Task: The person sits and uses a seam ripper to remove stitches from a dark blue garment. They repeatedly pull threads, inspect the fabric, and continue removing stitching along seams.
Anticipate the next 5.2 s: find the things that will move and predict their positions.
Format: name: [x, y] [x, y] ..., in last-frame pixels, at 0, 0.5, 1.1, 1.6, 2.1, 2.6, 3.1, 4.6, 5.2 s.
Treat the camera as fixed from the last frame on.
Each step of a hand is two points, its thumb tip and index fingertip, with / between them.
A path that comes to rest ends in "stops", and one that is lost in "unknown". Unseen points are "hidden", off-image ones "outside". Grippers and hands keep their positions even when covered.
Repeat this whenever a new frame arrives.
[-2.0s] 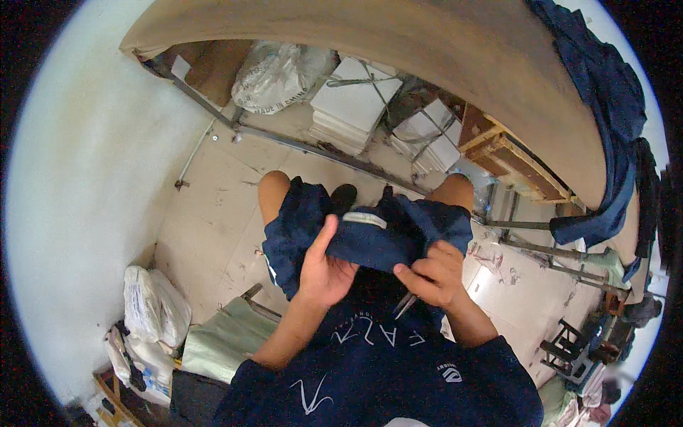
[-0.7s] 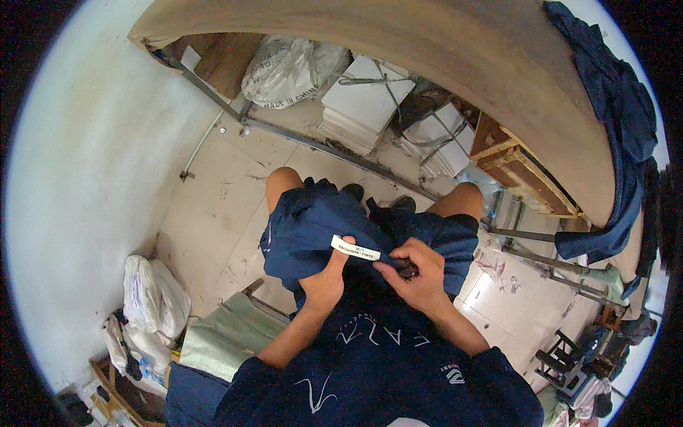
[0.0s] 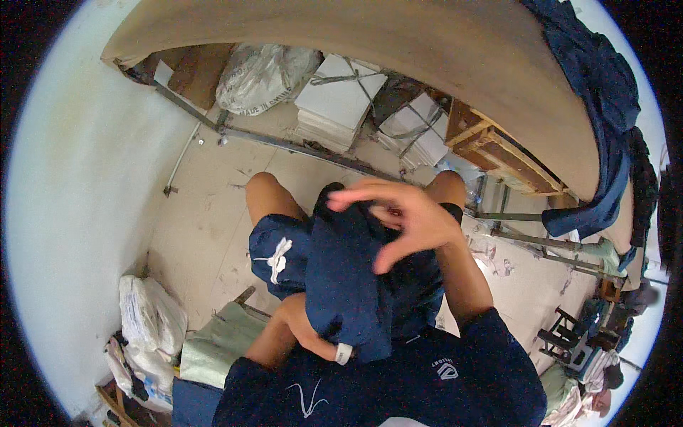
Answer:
dark blue garment with white label: [344, 272] [342, 206] [411, 161] [362, 203] [323, 214] [294, 215] [312, 207] [317, 207] [324, 204]
small dark thread snips: [393, 215] [513, 83] [572, 89] [583, 113] [371, 157] [374, 209] [401, 161] [347, 245] [388, 219]
left hand: [346, 347]/[357, 306] [289, 335]/[309, 266] [398, 232]/[349, 198] [220, 252]/[226, 231] [297, 225]/[263, 180] [243, 194]/[282, 175] [246, 187]/[247, 180] [313, 222]/[319, 227] [302, 226]/[309, 230]
right hand: [381, 275]/[342, 210] [461, 54]/[480, 33] [528, 50]/[537, 47] [545, 111]/[548, 98] [359, 161]/[344, 166] [332, 232]/[347, 184] [381, 179]/[382, 173] [354, 227]/[339, 255] [368, 232]/[359, 212]

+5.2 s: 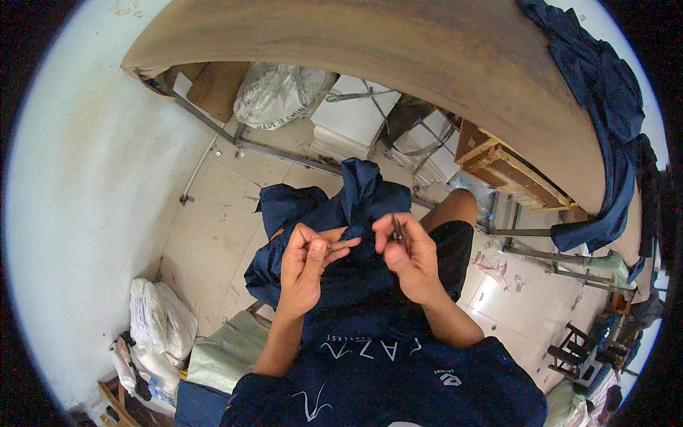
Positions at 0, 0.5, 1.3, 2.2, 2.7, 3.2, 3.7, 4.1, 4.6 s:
dark blue garment with white label: [339, 219] [332, 240] [322, 238] [347, 189] [276, 216] [306, 242] [309, 252] [319, 244] [354, 214]
small dark thread snips: [399, 234] [427, 223] [449, 204] [433, 179] [420, 160] [388, 206] [358, 246] [392, 193] [424, 155]
left hand: [318, 238]/[324, 242] [185, 206]/[173, 206] [235, 278]/[235, 240] [291, 240]/[288, 218] [178, 248]/[198, 211] [218, 247]/[245, 216] [261, 229]/[306, 201] [255, 244]/[282, 232] [304, 218]/[296, 205]
right hand: [379, 246]/[372, 227] [394, 240]/[398, 225] [436, 208]/[436, 205] [395, 165]/[390, 173] [399, 163]/[391, 163] [400, 226]/[410, 217] [334, 266]/[335, 206] [367, 203]/[364, 201] [408, 153]/[394, 163]

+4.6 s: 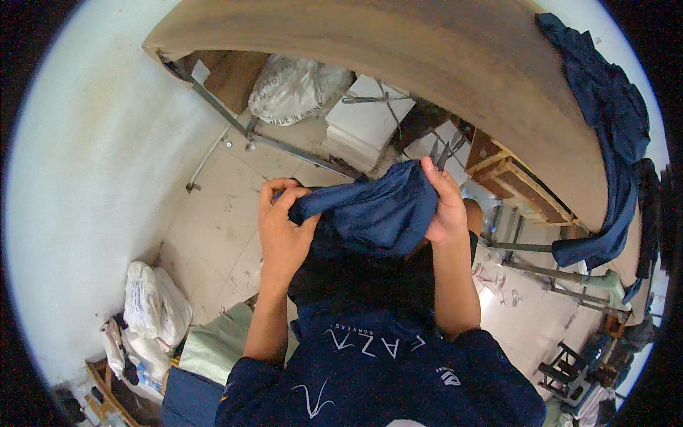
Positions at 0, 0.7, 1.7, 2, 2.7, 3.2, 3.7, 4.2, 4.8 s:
dark blue garment with white label: [368, 211] [334, 207] [353, 202] [345, 203] [384, 199] [380, 212] [368, 223] [362, 209] [364, 211]
small dark thread snips: [440, 159] [424, 230] [464, 178] [465, 171] [457, 183] [480, 201] [420, 220] [421, 231] [409, 250]
left hand: [317, 212]/[310, 199] [274, 187]/[315, 163] [272, 214]/[296, 198] [262, 211]/[279, 191] [387, 227]/[395, 202] [372, 211]/[375, 213] [360, 221]/[355, 214] [375, 235]/[377, 225] [362, 226]/[363, 220]
right hand: [424, 156]/[410, 165] [376, 250]/[398, 201] [441, 172]/[439, 173] [444, 167]/[442, 169] [446, 187]/[434, 189] [434, 196]/[445, 183] [398, 237]/[392, 230] [392, 242]/[390, 234] [393, 256]/[394, 227]

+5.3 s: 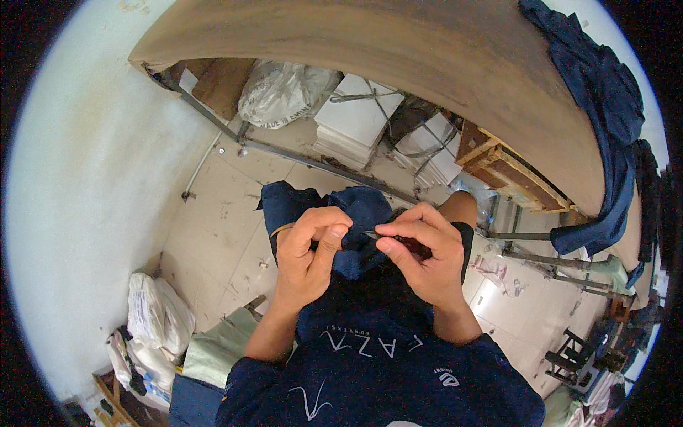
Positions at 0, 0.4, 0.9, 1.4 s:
dark blue garment with white label: [352, 216] [338, 219] stops
small dark thread snips: [399, 241] [396, 230] [408, 226] [410, 230]
left hand: [341, 226]/[343, 221] [302, 216]/[308, 214] [312, 233]/[317, 225] [333, 239]/[333, 235]
right hand: [373, 254]/[379, 227] [363, 245]/[373, 233] [371, 246]/[384, 234] [376, 249]/[385, 237]

